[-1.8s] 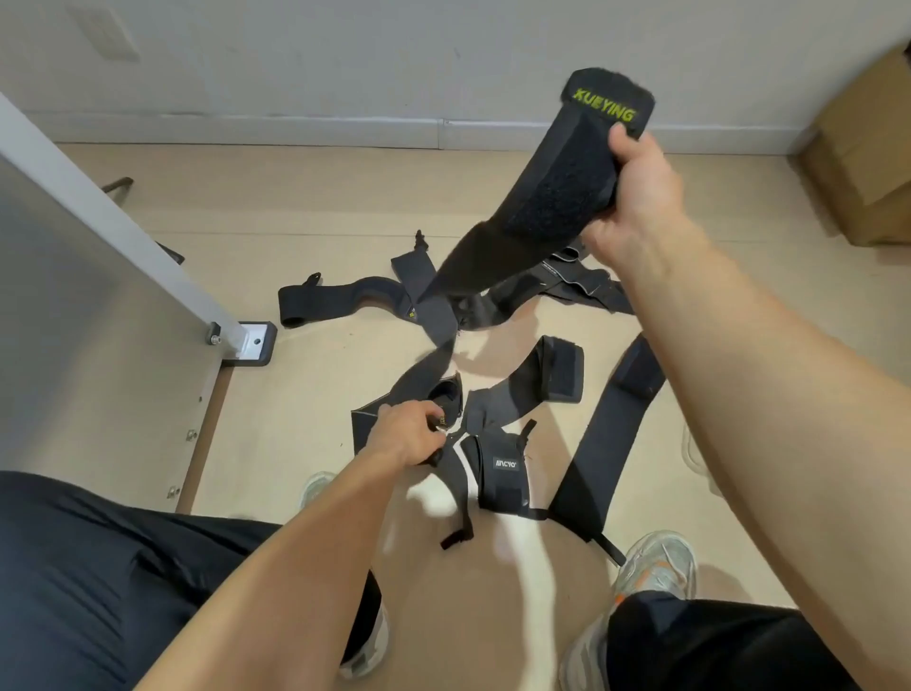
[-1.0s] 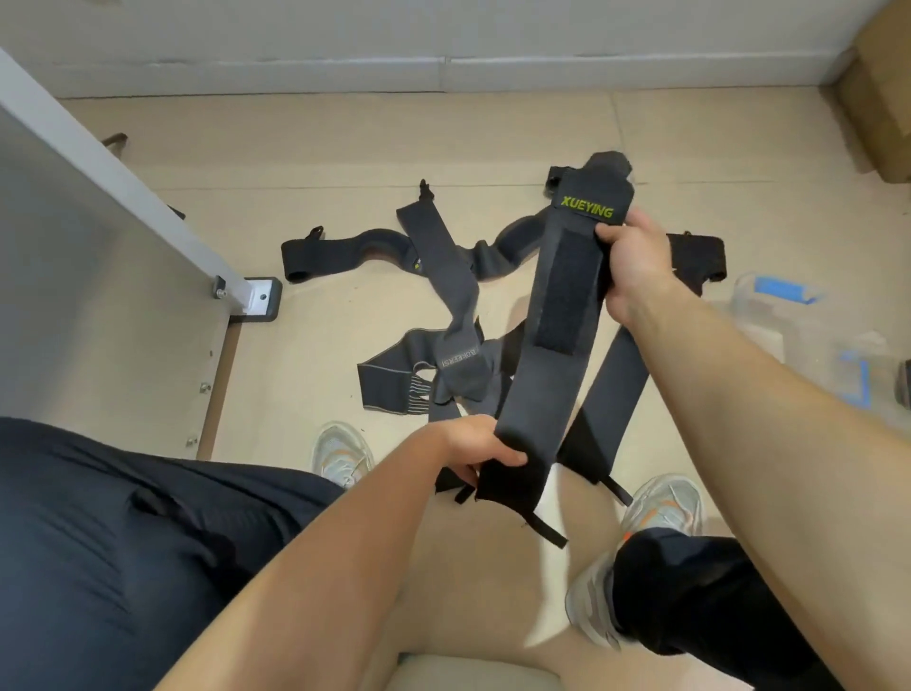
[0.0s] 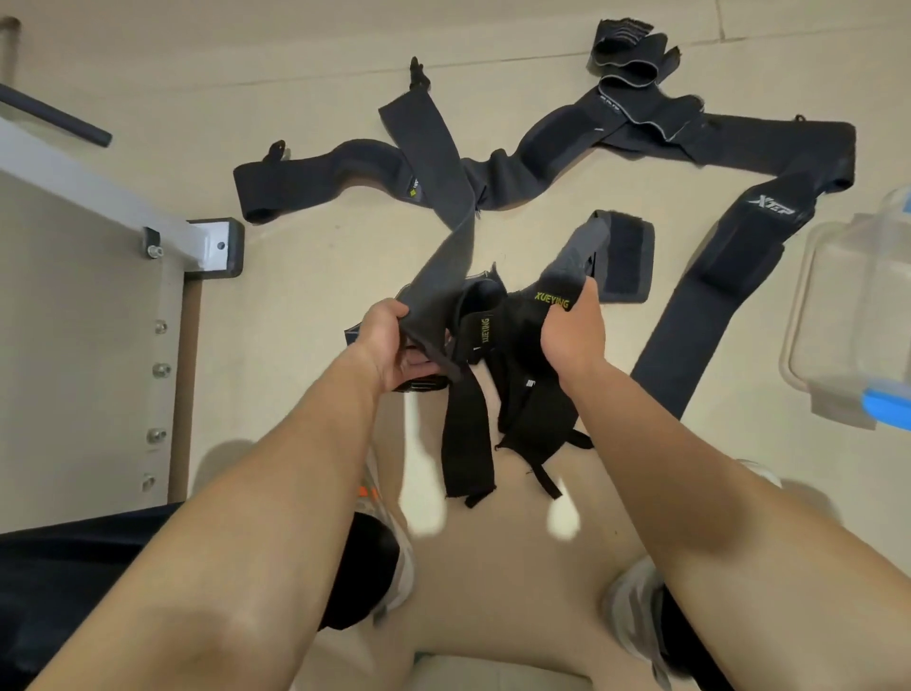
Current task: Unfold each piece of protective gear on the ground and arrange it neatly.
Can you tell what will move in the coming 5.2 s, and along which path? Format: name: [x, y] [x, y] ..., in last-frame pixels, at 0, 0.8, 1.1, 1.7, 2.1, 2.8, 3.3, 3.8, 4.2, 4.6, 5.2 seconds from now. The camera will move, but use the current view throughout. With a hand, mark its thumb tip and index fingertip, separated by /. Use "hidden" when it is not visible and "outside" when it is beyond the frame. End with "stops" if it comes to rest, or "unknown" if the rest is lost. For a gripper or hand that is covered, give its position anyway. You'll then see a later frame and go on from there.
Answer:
black XUEYING wrist wrap: [541, 349] [532, 349] [520, 344] [518, 350] [531, 343] [535, 344] [566, 350] [572, 299] [656, 265] outside [896, 91]
black XUEYING wrist wrap: [471, 385] [451, 389] [449, 371] [459, 380] [470, 366] [470, 384] [476, 373] [485, 377] [496, 459] hidden hidden
long black wrap with grey stripes: [438, 278] [414, 263] [414, 263] [414, 263] [414, 263] [381, 274] [387, 309] hidden hidden hidden hidden
left hand: [407, 314]/[431, 321] [414, 333]/[413, 325] [420, 312]/[430, 334] [457, 320]/[469, 323] [471, 399]/[473, 378] [459, 285]/[451, 312] [376, 284]/[333, 290] [499, 276]/[514, 287] [539, 278]/[538, 305] [520, 129]/[515, 209] [542, 54]/[581, 87]
right hand: [561, 310]/[586, 274] [549, 323]/[563, 291] [526, 317]/[543, 293] [474, 331]/[502, 308] [496, 309]/[514, 297] [500, 343]/[508, 312] [542, 331]/[547, 310] [539, 272]/[537, 246] [662, 146]/[624, 154] outside outside

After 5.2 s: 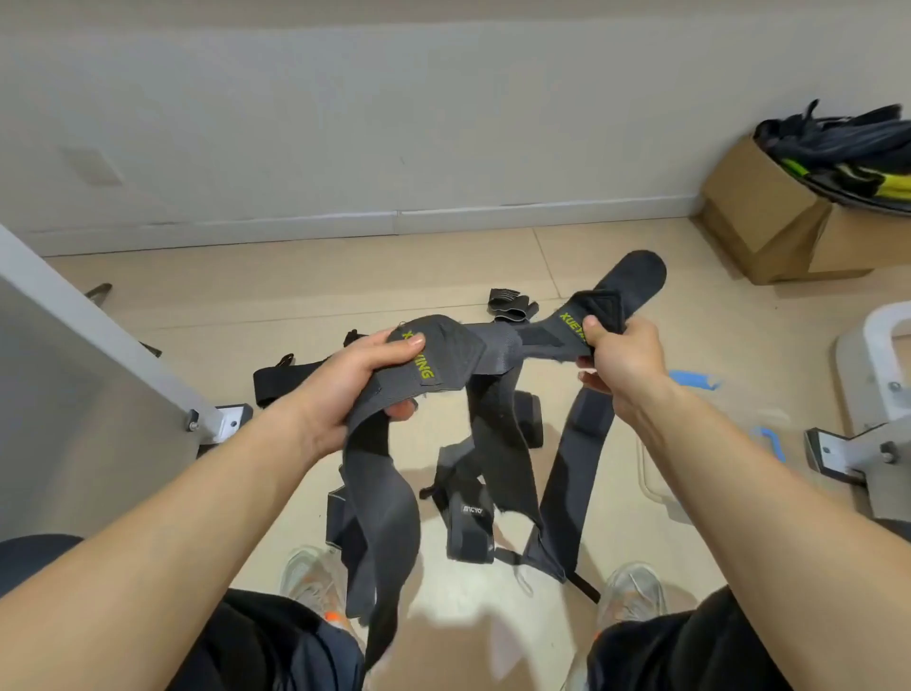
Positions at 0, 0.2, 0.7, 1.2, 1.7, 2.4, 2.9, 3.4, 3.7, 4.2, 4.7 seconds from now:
black XUEYING wrist wrap: [555, 339] [544, 349] [535, 367] [473, 383] [475, 390] [478, 402] [523, 423] [573, 401] [570, 408] [538, 389] [539, 411]
black XUEYING wrist wrap: [391, 413] [385, 415] [429, 394] [431, 435] [452, 388] [466, 417] [507, 435] [585, 440] [579, 449] hidden hidden
left hand: [426, 345]/[437, 348] [419, 334]/[408, 353] [417, 328]/[427, 321] [444, 329]/[466, 323] [431, 325]/[474, 331] [470, 314]/[481, 319] [523, 331]/[509, 339] [548, 482]/[536, 478] [540, 490]/[535, 495] [509, 458]/[510, 449] [512, 495]/[506, 475]
right hand: [593, 314]/[591, 322] [601, 328]/[601, 337] [520, 334]/[509, 337] [479, 328]/[473, 313] [476, 323]/[475, 319] [482, 331]/[476, 329] [534, 341]/[527, 334] [608, 322]/[609, 324] [611, 338]/[608, 340] [571, 357]/[570, 352] [577, 375]/[580, 362]

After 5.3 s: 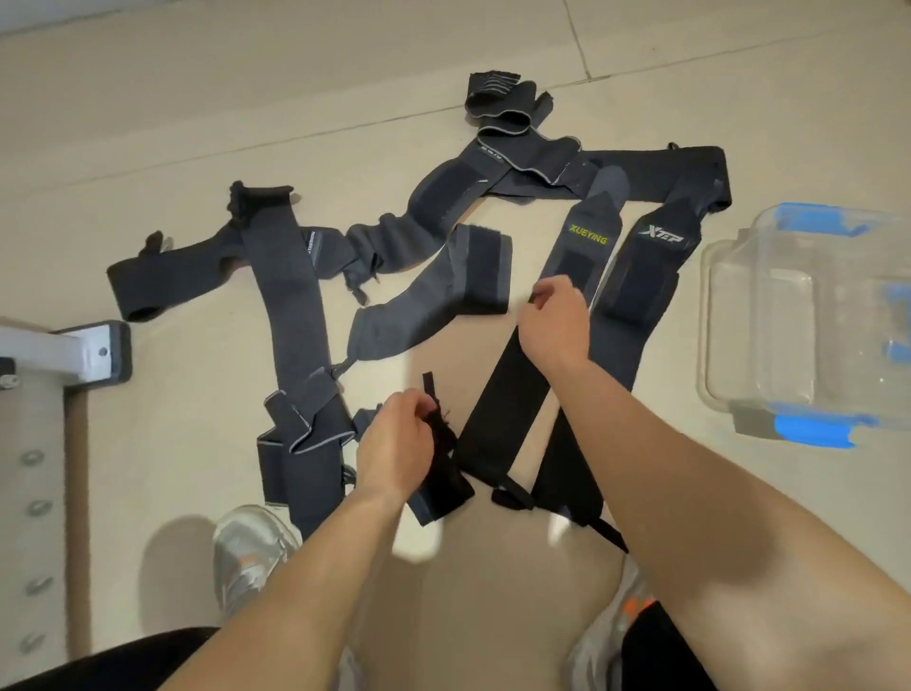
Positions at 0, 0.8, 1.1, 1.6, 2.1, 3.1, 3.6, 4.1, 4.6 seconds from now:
black INCYO wrist wrap: [434, 470] [406, 478] [387, 481] [373, 483] [352, 464] [479, 301] [464, 293] [464, 318] [468, 304]
black INCYO wrist wrap: [434, 207] [434, 207] [434, 207] [434, 207] [434, 207] [456, 199] [426, 220] [422, 252] [437, 237]
black wrap with white trim: [515, 125] [515, 125] [515, 125] [515, 125] [515, 125] [515, 125] [473, 118] [449, 150] [433, 123]
left hand: [410, 417]/[431, 401] [387, 470]/[355, 452] [352, 448]/[362, 430] [319, 464]/[322, 451] [241, 368]/[351, 383] [472, 162]/[435, 152] [426, 196]/[440, 174] [443, 165]/[445, 223] [432, 134]/[441, 155]
right hand: [534, 304]/[537, 281] [440, 456]/[439, 435] [390, 460]/[405, 444] [388, 413]/[398, 424] [387, 370]/[386, 366] [511, 237]/[507, 231] [494, 218]/[490, 200] [475, 242]/[475, 239] [483, 240]/[464, 223]

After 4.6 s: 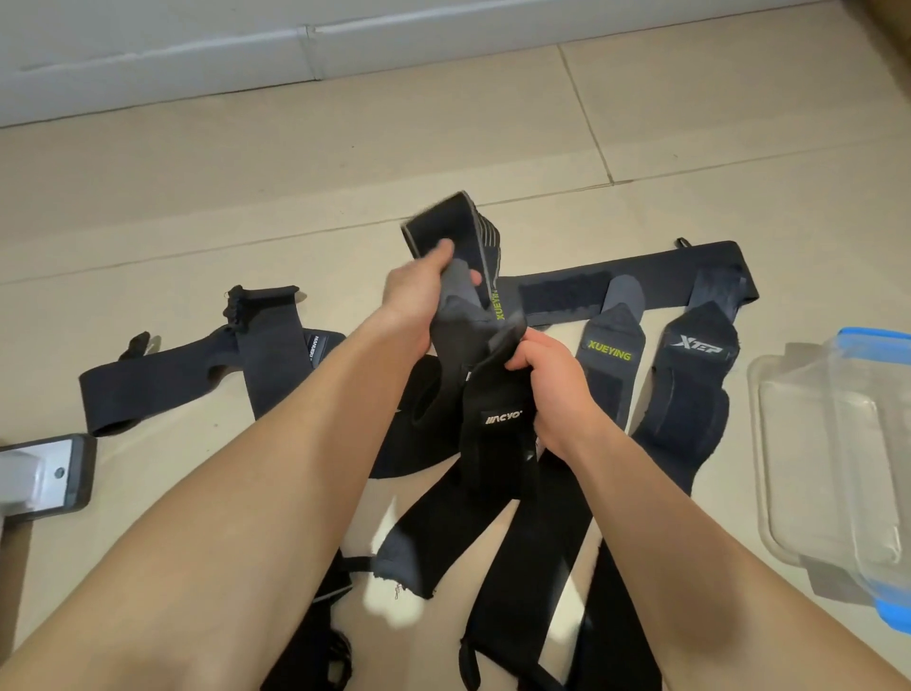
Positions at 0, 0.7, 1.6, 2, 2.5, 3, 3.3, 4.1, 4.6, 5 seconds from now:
black INCYO wrist wrap: [495, 456] [461, 477] hidden hidden hidden hidden hidden hidden hidden hidden
black INCYO wrist wrap: [453, 349] [390, 402] hidden hidden hidden hidden hidden hidden hidden [123, 690]
black wrap with white trim: [455, 242] [447, 261] stops
left hand: [452, 249]/[461, 269] [411, 336]/[411, 353] unknown
right hand: [509, 368]/[491, 356] [453, 399]/[445, 372] unknown

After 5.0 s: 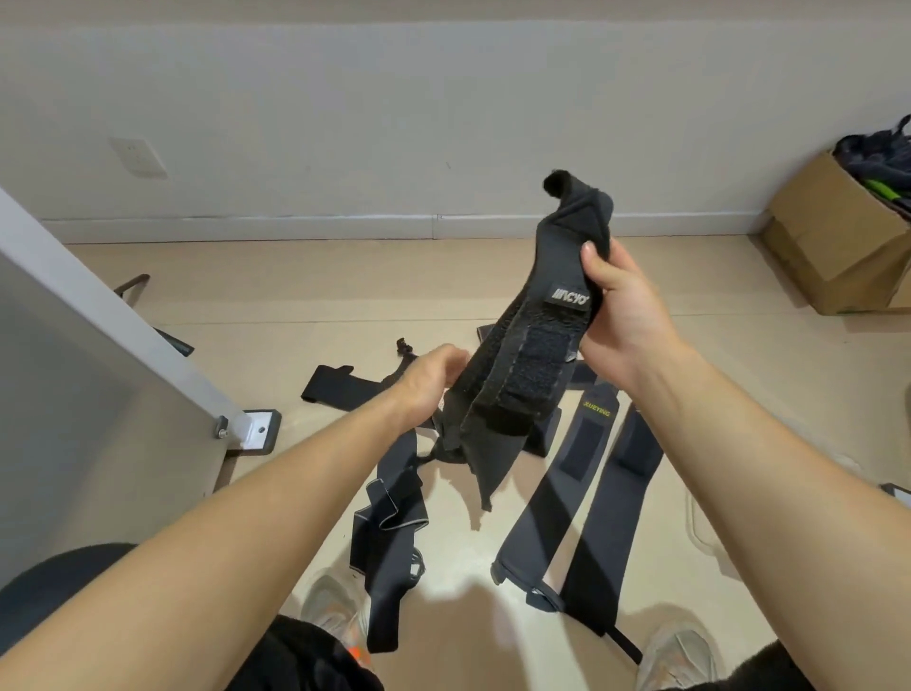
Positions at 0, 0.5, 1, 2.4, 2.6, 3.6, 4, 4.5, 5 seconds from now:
black INCYO wrist wrap: [538, 342] [522, 364] [539, 395] hidden [618, 493] [490, 477] [494, 479] [535, 408] [545, 417]
black INCYO wrist wrap: [477, 378] [487, 377] [491, 414] hidden [539, 464] [474, 473] [473, 469] [506, 403] [518, 410]
long black wrap with grey stripes: [394, 499] [394, 499] [394, 499] [394, 499] [394, 499] [394, 499] [394, 499] [399, 477] [395, 447]
left hand: [462, 363]/[484, 380] [440, 473]/[438, 464] [426, 469]/[432, 463] unknown
right hand: [575, 251]/[564, 233] [549, 290]/[540, 282] [568, 331]/[559, 321] unknown

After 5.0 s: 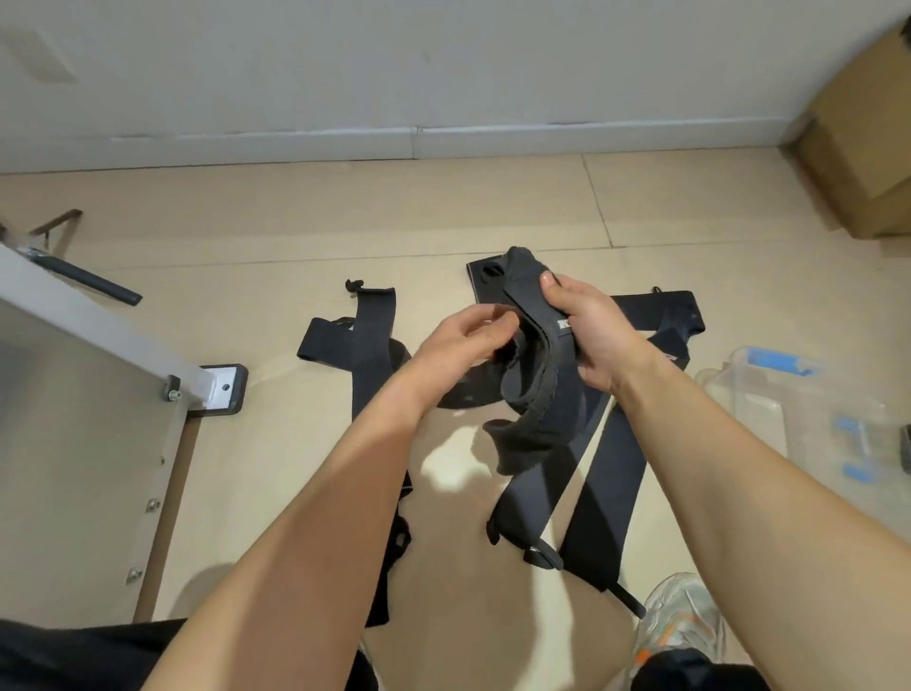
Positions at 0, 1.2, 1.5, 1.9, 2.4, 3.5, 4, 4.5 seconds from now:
black INCYO wrist wrap: [548, 370] [577, 340] [574, 302] [593, 287] [613, 363] [534, 396] [523, 399] [524, 405]
black INCYO wrist wrap: [515, 363] [532, 366] [542, 339] [567, 338] [585, 409] hidden hidden hidden
grey wrap with velcro patch: [513, 377] [513, 377] [513, 377] [513, 377] [513, 377] [513, 377] [512, 317] [505, 302]
left hand: [520, 318]/[520, 316] [492, 431]/[502, 422] [484, 412]/[498, 403] [578, 396]/[553, 361] [558, 455]/[548, 433] [487, 401]/[482, 421] [486, 368]/[462, 345] [541, 333]/[550, 313]
right hand: [539, 278]/[512, 290] [694, 155]/[650, 164] [676, 168]/[637, 170] [684, 147]/[630, 167] [747, 179]/[708, 191] [602, 302]/[591, 304] [588, 310]/[577, 314] [589, 321]/[579, 321]

